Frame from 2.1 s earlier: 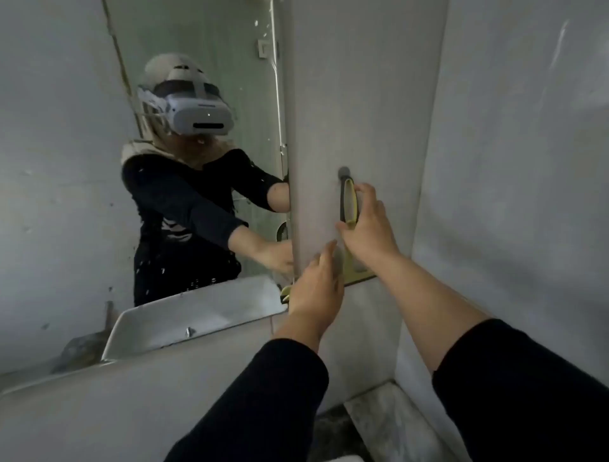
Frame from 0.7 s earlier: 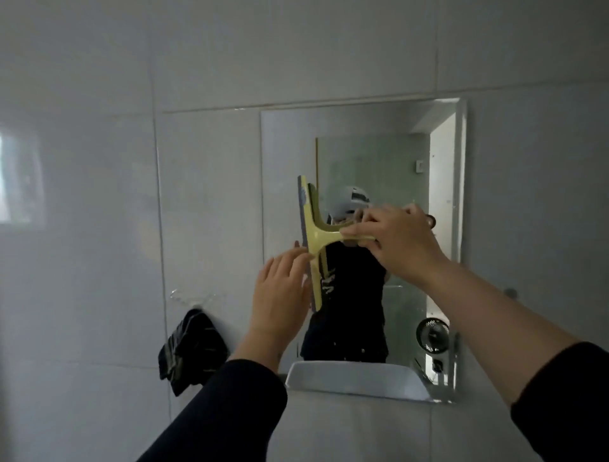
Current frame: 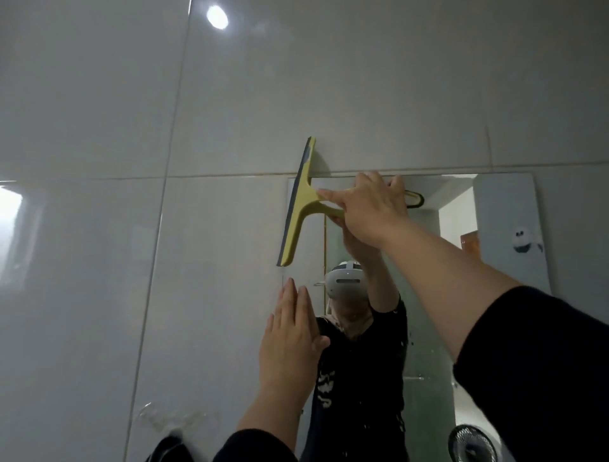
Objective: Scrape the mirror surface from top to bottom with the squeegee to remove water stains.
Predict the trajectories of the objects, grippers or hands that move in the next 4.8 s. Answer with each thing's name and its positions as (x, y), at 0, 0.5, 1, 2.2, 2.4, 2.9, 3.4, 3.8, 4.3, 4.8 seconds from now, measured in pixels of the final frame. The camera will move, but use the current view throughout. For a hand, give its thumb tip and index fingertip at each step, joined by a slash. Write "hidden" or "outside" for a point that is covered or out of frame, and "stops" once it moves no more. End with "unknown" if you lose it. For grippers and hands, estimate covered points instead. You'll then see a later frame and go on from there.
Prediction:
yellow squeegee: (312, 202) (423, 198) (491, 207) (357, 253) (336, 257) (382, 269) (499, 276) (508, 318) (410, 338) (347, 364)
left hand: (324, 328)/(296, 278) (318, 335)/(296, 279) (324, 328)/(295, 280) (322, 329)/(286, 280) (303, 324)/(262, 279) (337, 339)/(303, 287) (351, 361)/(310, 300) (351, 364)/(309, 301) (318, 339)/(296, 300) (302, 350)/(294, 309)
right hand: (344, 195)/(319, 179) (468, 200)/(429, 182) (532, 222)/(502, 196) (350, 273)/(359, 240) (339, 283)/(335, 246) (412, 287)/(373, 261) (536, 301)/(491, 269) (518, 348)/(498, 305) (406, 369)/(407, 329) (370, 404)/(338, 352)

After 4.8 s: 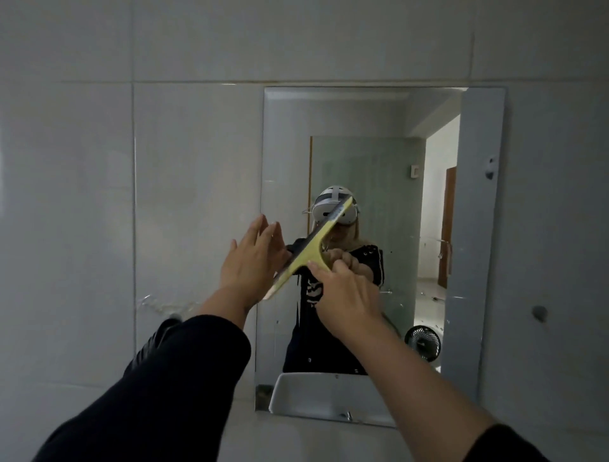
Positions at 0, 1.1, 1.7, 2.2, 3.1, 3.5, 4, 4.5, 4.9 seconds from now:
yellow squeegee: (315, 259) (440, 281) (380, 309) (352, 314) (318, 321) (329, 322) (367, 330) (440, 347) (432, 377)
left hand: (278, 251)/(272, 218) (283, 275)/(272, 225) (281, 276)/(272, 224) (280, 275)/(272, 223) (296, 279)/(272, 239) (308, 288)/(277, 250) (319, 298)/(278, 249) (327, 319)/(312, 276) (326, 319)/(313, 277)
right hand: (332, 288)/(308, 251) (447, 298)/(430, 270) (379, 328)/(376, 295) (348, 338)/(350, 298) (321, 347)/(323, 307) (333, 331)/(330, 301) (374, 337)/(364, 308) (446, 360)/(444, 332) (430, 387)/(438, 373)

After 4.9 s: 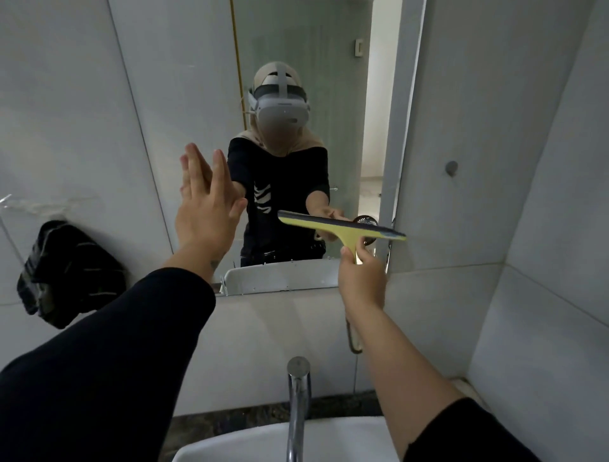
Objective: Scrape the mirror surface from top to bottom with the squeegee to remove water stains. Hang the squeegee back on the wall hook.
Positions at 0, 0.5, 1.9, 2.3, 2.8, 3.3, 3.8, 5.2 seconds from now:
yellow squeegee: (350, 238) (287, 265) (318, 281) (336, 295) (363, 325) (418, 312) (452, 249) (446, 235)
left hand: (241, 198)/(218, 150) (215, 204)/(196, 159) (252, 260)/(247, 211) (249, 261)/(245, 212) (262, 263)/(253, 212) (387, 332)/(419, 303) (416, 291)/(439, 252) (285, 278)/(288, 264)
right hand: (347, 246)/(356, 235) (287, 273)/(301, 260) (322, 290)/(327, 265) (338, 303)/(345, 282) (367, 333)/(368, 317) (428, 319)/(427, 285) (474, 195)/(514, 178) (294, 243)/(289, 232)

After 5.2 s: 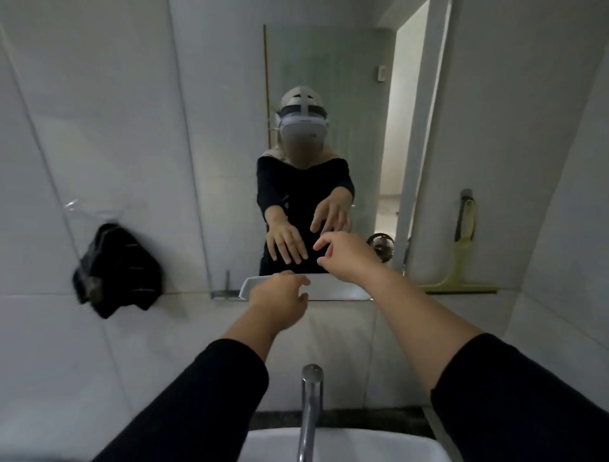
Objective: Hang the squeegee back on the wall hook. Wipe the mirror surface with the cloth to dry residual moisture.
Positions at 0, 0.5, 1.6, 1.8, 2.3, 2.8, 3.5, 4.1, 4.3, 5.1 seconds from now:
black striped cloth: (118, 271) (117, 262) (158, 161) (200, 65) outside outside (437, 12) (298, 55) (240, 60) (363, 129)
left hand: (307, 288)/(310, 275) (108, 266)/(92, 242) (137, 137)/(154, 114) (167, 66)/(172, 50) (230, 126)/(182, 54) (232, 138)/(183, 56) (235, 138)/(182, 55) (225, 148)/(172, 89) (220, 169)/(172, 121) (215, 174)/(185, 123)
right hand: (317, 257)/(313, 246) (143, 256)/(133, 237) (158, 126)/(160, 88) (206, 40)/outside (179, 7)/outside outside outside (260, 45)/outside (198, 65)/(202, 9) (328, 129)/(347, 86)

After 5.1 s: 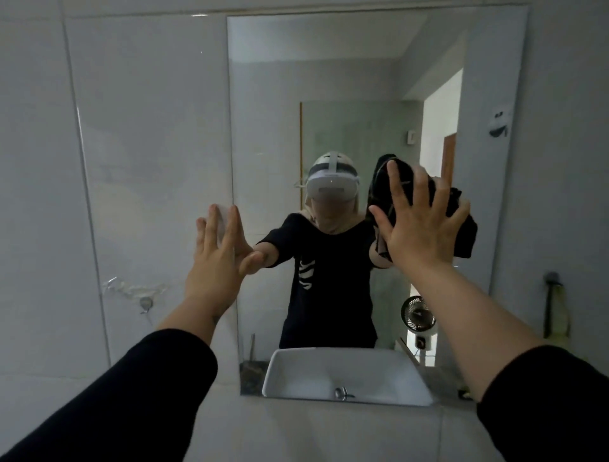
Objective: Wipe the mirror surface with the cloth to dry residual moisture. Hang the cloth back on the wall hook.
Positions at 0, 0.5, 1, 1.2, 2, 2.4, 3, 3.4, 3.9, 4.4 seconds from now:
black striped cloth: (421, 210) (456, 270) (346, 273) (298, 263) (384, 320) (457, 354) (392, 393) (313, 382) (184, 388) (147, 360)
left hand: (252, 252)/(226, 204) (253, 252)/(226, 206) (248, 262)/(225, 222) (239, 309)/(213, 270) (264, 347)/(234, 294) (261, 348)/(233, 293) (260, 348)/(233, 298) (224, 391)/(215, 348) (138, 366)/(152, 344) (133, 338)/(127, 327)
right hand: (376, 207)/(397, 164) (426, 248)/(463, 224) (306, 265)/(323, 227) (261, 271)/(266, 230) (345, 325)/(350, 283) (426, 343)/(455, 312) (352, 388)/(367, 353) (284, 395)/(269, 365) (166, 393)/(153, 351) (154, 319)/(148, 308)

